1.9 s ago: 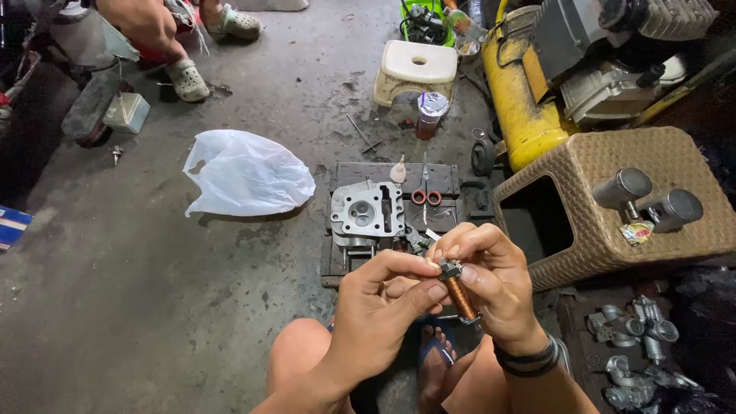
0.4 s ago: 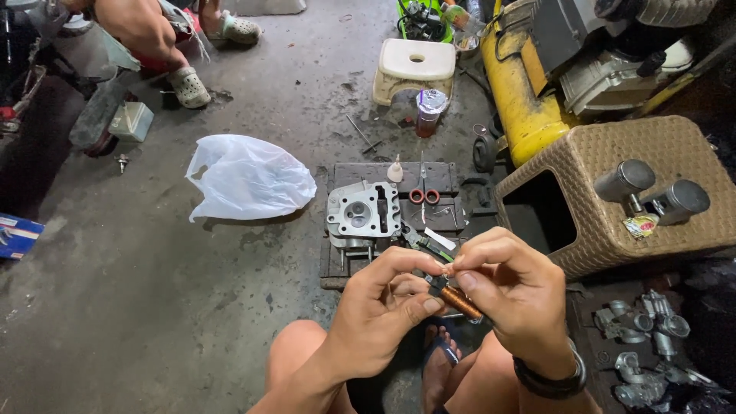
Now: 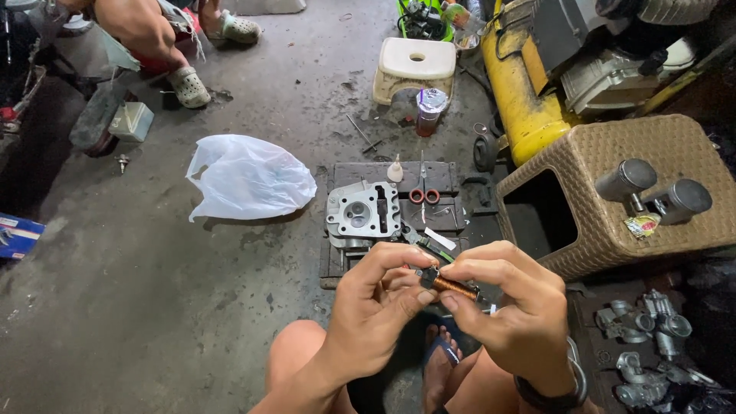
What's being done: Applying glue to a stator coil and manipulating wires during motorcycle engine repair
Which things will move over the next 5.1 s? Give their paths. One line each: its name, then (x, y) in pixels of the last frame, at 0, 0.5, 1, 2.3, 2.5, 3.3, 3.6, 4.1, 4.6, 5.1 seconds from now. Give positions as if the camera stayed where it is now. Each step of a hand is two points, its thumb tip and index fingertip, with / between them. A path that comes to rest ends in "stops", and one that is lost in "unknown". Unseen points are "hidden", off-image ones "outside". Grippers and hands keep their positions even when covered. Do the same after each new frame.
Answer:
copper-wound stator coil: (455, 287) (456, 288) (449, 281) (440, 279) (443, 283) (448, 288) (457, 293) stops
right hand: (447, 303)/(451, 274) (443, 304)/(448, 272) (442, 290)/(442, 265) (444, 293)/(446, 275) (449, 295)/(449, 275) (450, 301)/(449, 282) stops

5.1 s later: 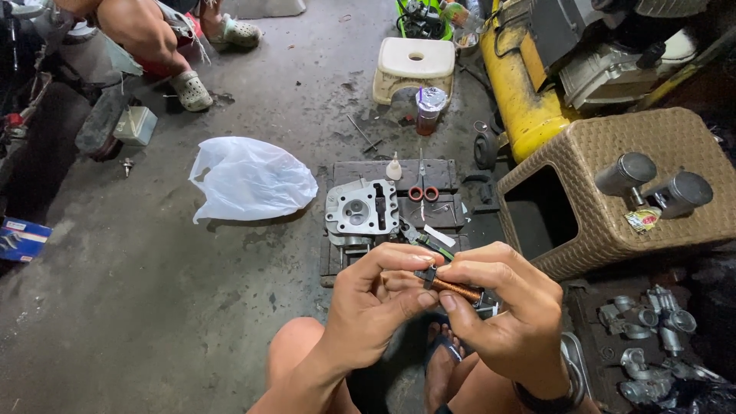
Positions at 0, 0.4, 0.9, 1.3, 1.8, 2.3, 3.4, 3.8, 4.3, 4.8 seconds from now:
copper-wound stator coil: (455, 289) (455, 284) (452, 283) (449, 286) (438, 269) (430, 260) (420, 286) (422, 286) (424, 289) (425, 280)
left hand: (430, 300)/(425, 268) (428, 301)/(421, 261) (429, 304)/(421, 260) (431, 305)/(424, 265) (417, 276)/(419, 237) (410, 267)/(406, 238) (409, 280)/(402, 251) (414, 285)/(406, 254) (412, 281)/(410, 254) (422, 293)/(418, 250)
right hand: (446, 299)/(447, 273) (447, 294)/(446, 270) (446, 290)/(450, 269) (448, 297)/(444, 277) (435, 283)/(433, 258) (423, 279)/(431, 256) (432, 280)/(437, 248) (434, 279)/(439, 259) (435, 280)/(443, 268) (439, 279)/(448, 262)

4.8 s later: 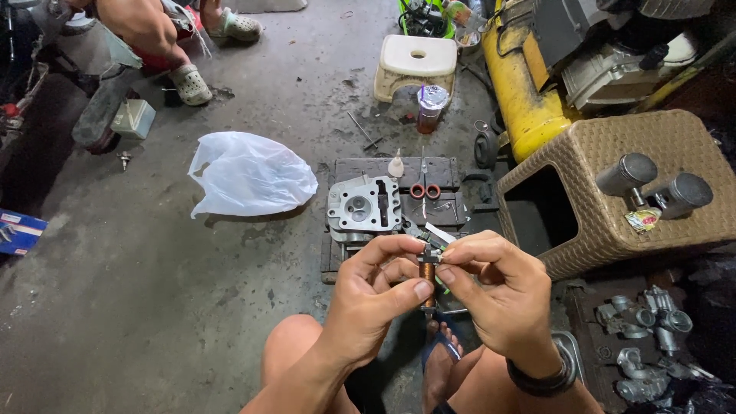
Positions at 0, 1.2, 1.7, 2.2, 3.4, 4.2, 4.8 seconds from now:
copper-wound stator coil: (427, 278) (408, 259) (406, 258) (401, 259) (333, 264) (349, 268) (374, 281)
small white glue bottle: (396, 166) (396, 166) (396, 166) (396, 166) (393, 166) (429, 156) (475, 267)
left hand: (424, 292)/(420, 249) (422, 272)/(415, 240) (427, 274)/(412, 240) (417, 270)/(406, 243) (346, 273)/(321, 246) (361, 274)/(337, 249) (387, 288)/(364, 259)
right hand: (441, 277)/(450, 261) (437, 270)/(445, 254) (439, 267)/(447, 250) (434, 269)/(442, 251) (405, 168)/(411, 152) (439, 171)/(434, 130) (480, 288)/(475, 257)

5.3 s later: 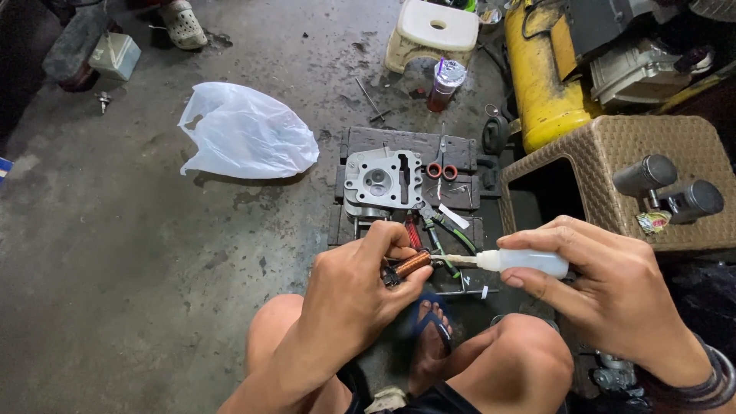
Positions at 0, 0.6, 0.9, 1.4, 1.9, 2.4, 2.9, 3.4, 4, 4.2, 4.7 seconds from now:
copper-wound stator coil: (412, 266) (413, 267) (413, 267) (413, 265) (410, 265) (384, 253) (383, 254) (382, 253) (374, 241) (377, 237) (383, 237)
small white glue bottle: (524, 263) (522, 267) (526, 266) (541, 224) (501, 130) (427, 143) (411, 143) stops
left hand: (421, 273)/(402, 242) (424, 274)/(405, 244) (422, 274)/(404, 244) (420, 274)/(403, 243) (419, 271)/(400, 243) (393, 259)/(373, 234) (391, 262)/(372, 235) (392, 260)/(367, 232) (384, 250)/(364, 220) (390, 247)/(370, 218) (397, 245)/(375, 217)
right hand: (512, 282)/(509, 248) (511, 286)/(508, 250) (514, 284)/(512, 251) (540, 241)/(542, 208) (494, 138)/(511, 117) (428, 152)/(437, 139) (413, 151)/(421, 138) (411, 156)/(418, 140) (481, 114)/(494, 101) (479, 187)/(490, 184) (415, 248)/(425, 244)

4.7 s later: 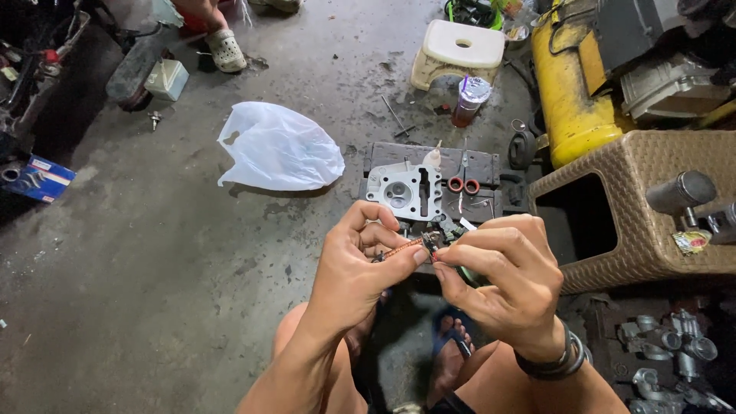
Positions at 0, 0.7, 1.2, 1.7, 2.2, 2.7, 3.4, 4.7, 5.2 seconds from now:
copper-wound stator coil: (403, 248) (405, 251) (409, 251) (422, 261) (430, 247) (435, 248) (463, 261) (458, 266) (455, 265)
left hand: (417, 257)/(395, 230) (418, 260)/(397, 234) (424, 260)/(403, 240) (429, 282)/(424, 247) (428, 264)/(421, 240) (430, 270)/(425, 244) (472, 321)/(449, 247) (463, 328)/(446, 238) (465, 309)/(438, 235)
right hand: (434, 260)/(444, 256) (436, 253)/(443, 252) (433, 261)/(439, 252) (443, 259)/(457, 256) (453, 256)/(463, 237) (458, 254)/(467, 237) (480, 246)/(487, 226) (478, 257)/(487, 242) (472, 267)/(475, 248)

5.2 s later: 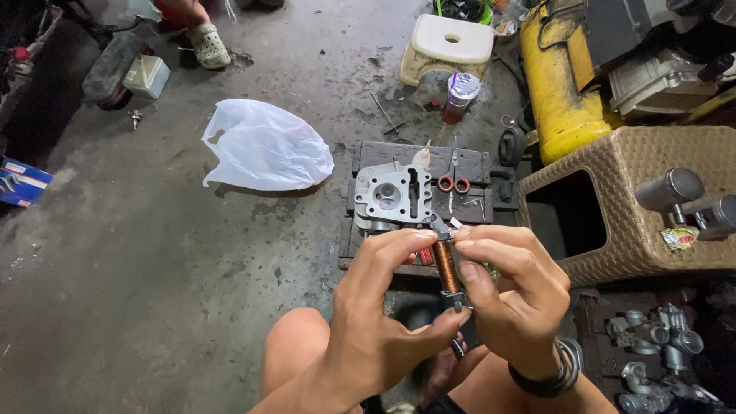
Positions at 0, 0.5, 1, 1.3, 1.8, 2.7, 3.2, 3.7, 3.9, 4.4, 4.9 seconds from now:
copper-wound stator coil: (446, 268) (448, 270) (452, 276) (453, 279) (450, 268) (455, 270) (456, 276) (454, 275) (451, 265) (459, 268) (464, 282)
left hand: (457, 312)/(428, 238) (459, 307)/(431, 245) (460, 310)/(437, 249) (468, 313)/(437, 253) (456, 305)/(434, 239) (456, 311)/(440, 252) (459, 316)/(443, 256) (459, 309)/(440, 255) (456, 303)/(435, 243) (458, 334)/(436, 236) (458, 346)/(446, 246)
right hand: (464, 269)/(466, 249) (466, 270)/(465, 252) (469, 271)/(467, 260) (467, 274)/(467, 262) (469, 270)/(466, 252) (459, 288)/(470, 259) (460, 290)/(469, 264) (453, 288)/(465, 260) (457, 281)/(463, 249) (486, 261)/(502, 235) (481, 258)/(499, 254)

